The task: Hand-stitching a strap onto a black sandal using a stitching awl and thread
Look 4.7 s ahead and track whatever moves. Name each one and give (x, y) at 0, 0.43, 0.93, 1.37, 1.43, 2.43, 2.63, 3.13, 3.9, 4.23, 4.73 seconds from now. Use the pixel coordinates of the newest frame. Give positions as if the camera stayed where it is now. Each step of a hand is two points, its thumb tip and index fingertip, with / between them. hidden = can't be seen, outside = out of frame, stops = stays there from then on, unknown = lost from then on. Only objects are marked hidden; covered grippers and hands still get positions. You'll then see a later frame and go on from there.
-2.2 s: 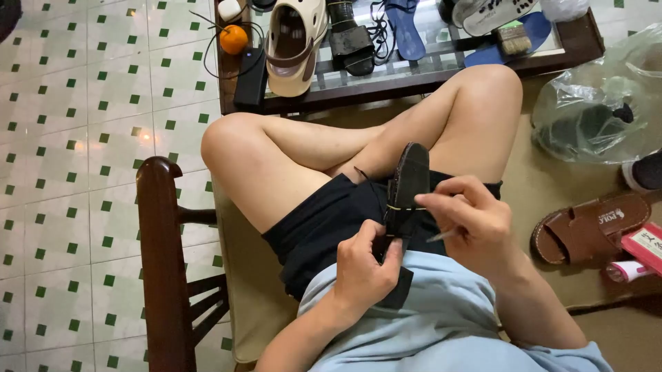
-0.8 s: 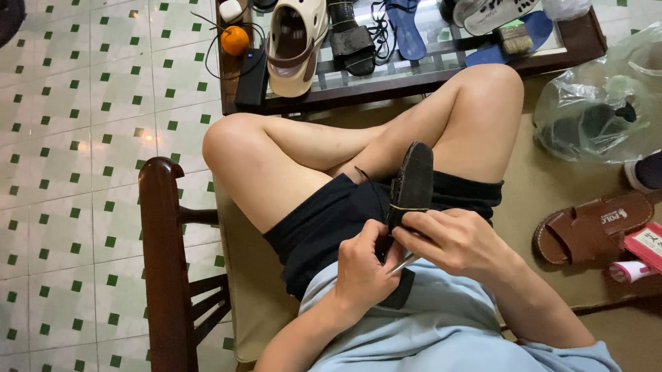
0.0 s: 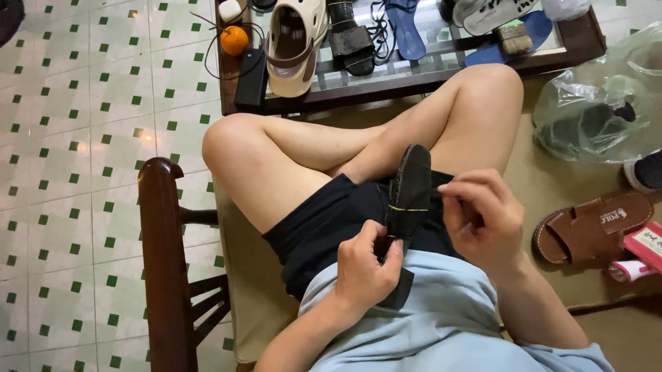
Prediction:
metal stitching awl: (407, 259) (410, 257) (408, 259) (408, 262) (407, 261) (499, 168) (448, 231) (420, 237) (417, 244) (416, 247) (400, 247)
thin black strap: (434, 192) hidden hidden hidden hidden (452, 153) (457, 191) (454, 178) (506, 149) (500, 158) (493, 161)
left hand: (397, 242)/(386, 241) (398, 244)/(390, 242) (397, 241)/(388, 241) (397, 242)/(388, 241) (396, 242)/(387, 241) (395, 241)/(386, 241) (397, 242)/(387, 240) (397, 241)/(385, 238) (397, 236)/(393, 236) (396, 236)/(389, 236) (409, 239)/(400, 239)
right hand: (448, 195)/(441, 195) (416, 220)/(394, 221) (401, 230)/(410, 224) (414, 227)/(403, 225) (410, 226)/(403, 224) (474, 151)/(478, 154) (444, 200)/(422, 203) (427, 202)/(422, 206) (455, 203)/(449, 200) (422, 220)/(412, 224) (411, 219)/(396, 209)

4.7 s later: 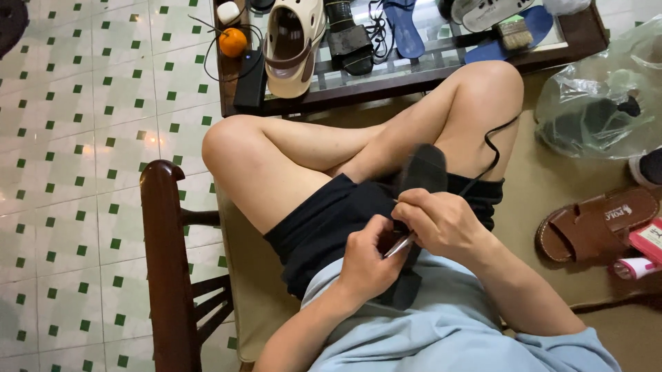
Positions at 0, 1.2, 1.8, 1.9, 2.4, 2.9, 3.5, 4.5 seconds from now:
black sandal with rubber bands: (414, 212) (416, 213) (408, 217) (406, 218) (409, 215) (443, 189) (425, 199) (417, 206)
metal stitching awl: (399, 246) (462, 220) (455, 225) (452, 226) (462, 221) (492, 206) (478, 217) (465, 211)
thin black strap: (492, 157) (503, 153) (494, 157) (494, 157) (492, 168) (278, 209) hidden hidden
left hand: (409, 237)/(399, 237) (388, 230)/(414, 218) (370, 227)/(385, 234) (369, 232)/(380, 236) (372, 215)/(353, 230) (237, 206)/(228, 216) (358, 214)/(371, 211) (403, 230)/(400, 242)
right hand: (410, 217)/(395, 207) (428, 233)/(426, 225) (418, 231)/(419, 228) (419, 232)/(418, 228) (424, 227)/(423, 225) (450, 204)/(451, 209) (432, 220)/(437, 221) (425, 221)/(427, 220)

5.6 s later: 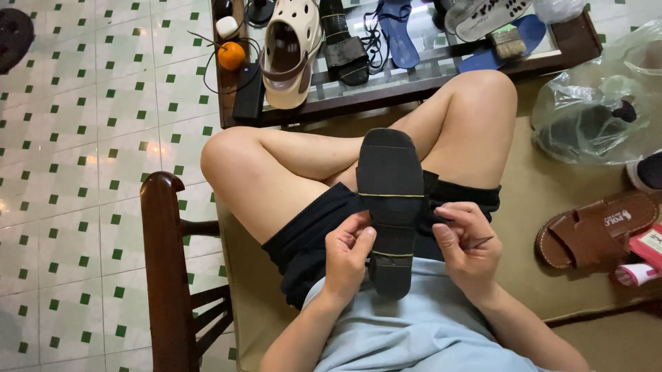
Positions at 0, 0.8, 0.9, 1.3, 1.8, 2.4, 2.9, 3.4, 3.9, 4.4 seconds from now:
black sandal with rubber bands: (392, 213) (405, 221) (410, 223) (409, 233) (422, 236) (420, 239) stops
metal stitching awl: (478, 243) (410, 273) (416, 273) (426, 282) (426, 279) (434, 277) (434, 276) (435, 277) (435, 277) (432, 282)
thin black strap: hidden hidden hidden hidden (398, 271) (387, 259) (376, 264) (376, 265) (397, 257) (400, 259)
left hand: (375, 225)/(384, 210) (390, 250)/(389, 233) (395, 251)/(393, 240) (396, 262)/(392, 264) (403, 262)/(401, 263) (398, 264)/(398, 257) unknown
right hand: (440, 223)/(439, 210) (409, 245)/(408, 236) (421, 249)/(413, 238) (414, 260)/(415, 254) (425, 267)/(415, 259) (424, 261)/(419, 259) (419, 257)/(419, 256) (427, 262)/(417, 257) (425, 258)/(420, 253) (421, 262)/(417, 256)

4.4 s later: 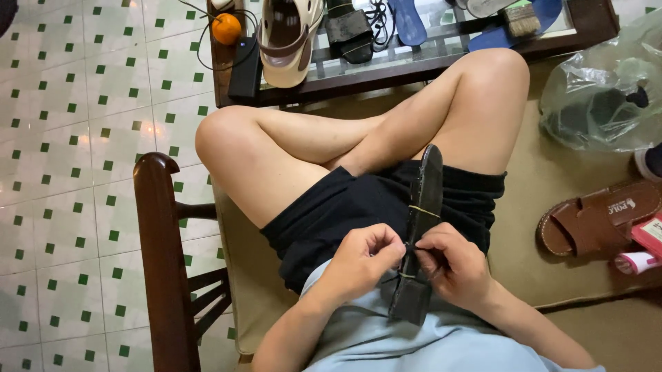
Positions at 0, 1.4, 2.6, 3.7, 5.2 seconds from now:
metal stitching awl: (435, 272) (434, 283) (432, 289) stops
thin black strap: (403, 248) (404, 254) (403, 262) stops
left hand: (401, 249)/(396, 260) (403, 262)/(395, 251) (403, 270)/(395, 251) stops
right hand: (424, 252)/(421, 245) (417, 257)/(419, 251) (415, 264)/(415, 257) stops

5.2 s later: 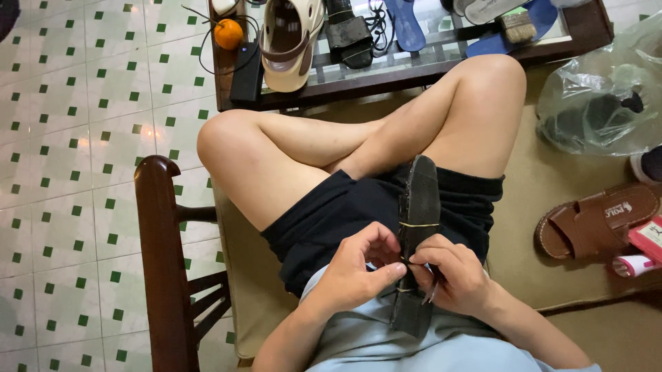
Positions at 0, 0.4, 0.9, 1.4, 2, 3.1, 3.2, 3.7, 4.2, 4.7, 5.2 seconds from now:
black sandal with rubber bands: (417, 240) (418, 234) (419, 224) (414, 230) (415, 232) (413, 232) (413, 232) (415, 234) (414, 235) (412, 237) (408, 260)
metal stitching awl: (431, 289) (431, 285) (424, 275) (423, 281) (430, 285) (434, 280) (434, 280) (438, 283) (438, 283) (446, 281) (445, 289)
thin black strap: (403, 262) (403, 255) (401, 247) (391, 265) (399, 259) (399, 257) (399, 257) (395, 278) (396, 272) (396, 265) (393, 276)
left hand: (403, 269)/(395, 255) (402, 262)/(398, 255) (396, 252)/(392, 242) (389, 249)/(386, 258) (393, 260)/(384, 265) (394, 259)/(393, 268) (394, 262)/(392, 270) (400, 268)/(392, 247) (396, 258)/(399, 253) (393, 252)/(399, 250) (389, 266)/(386, 265)
right hand: (414, 266)/(415, 258) (416, 258)/(418, 251) (416, 248)/(417, 241) (410, 255)/(412, 246) (410, 257)/(414, 252) (412, 254)/(413, 248) (412, 257)/(413, 249) (415, 259)/(417, 253) (414, 258)/(415, 253) (417, 260)/(418, 255) (418, 270)/(419, 267)

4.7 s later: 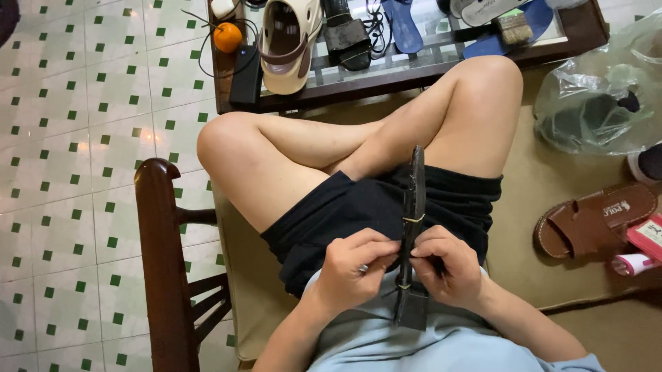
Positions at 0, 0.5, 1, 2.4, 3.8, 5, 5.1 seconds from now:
black sandal with rubber bands: (411, 236) (406, 259) (397, 253) (392, 247) (392, 240) stops
metal stitching awl: (445, 279) (443, 287) (433, 291) (429, 276) (431, 280) (437, 289) (432, 294)
thin black strap: (395, 263) (392, 274) (384, 278) (381, 261) (385, 251) (387, 256) (386, 257)
left hand: (392, 250)/(397, 248) (388, 264)/(385, 264) (386, 270)/(381, 270) (387, 267)/(381, 260) (381, 248)/(386, 244) (384, 251)/(390, 252) (383, 251)/(388, 253)
right hand: (416, 258)/(416, 253) (417, 269)/(418, 265) (409, 266)/(404, 265) (405, 258)/(402, 257) (399, 257)/(399, 241) (407, 258)/(412, 256) (408, 263)/(413, 259)

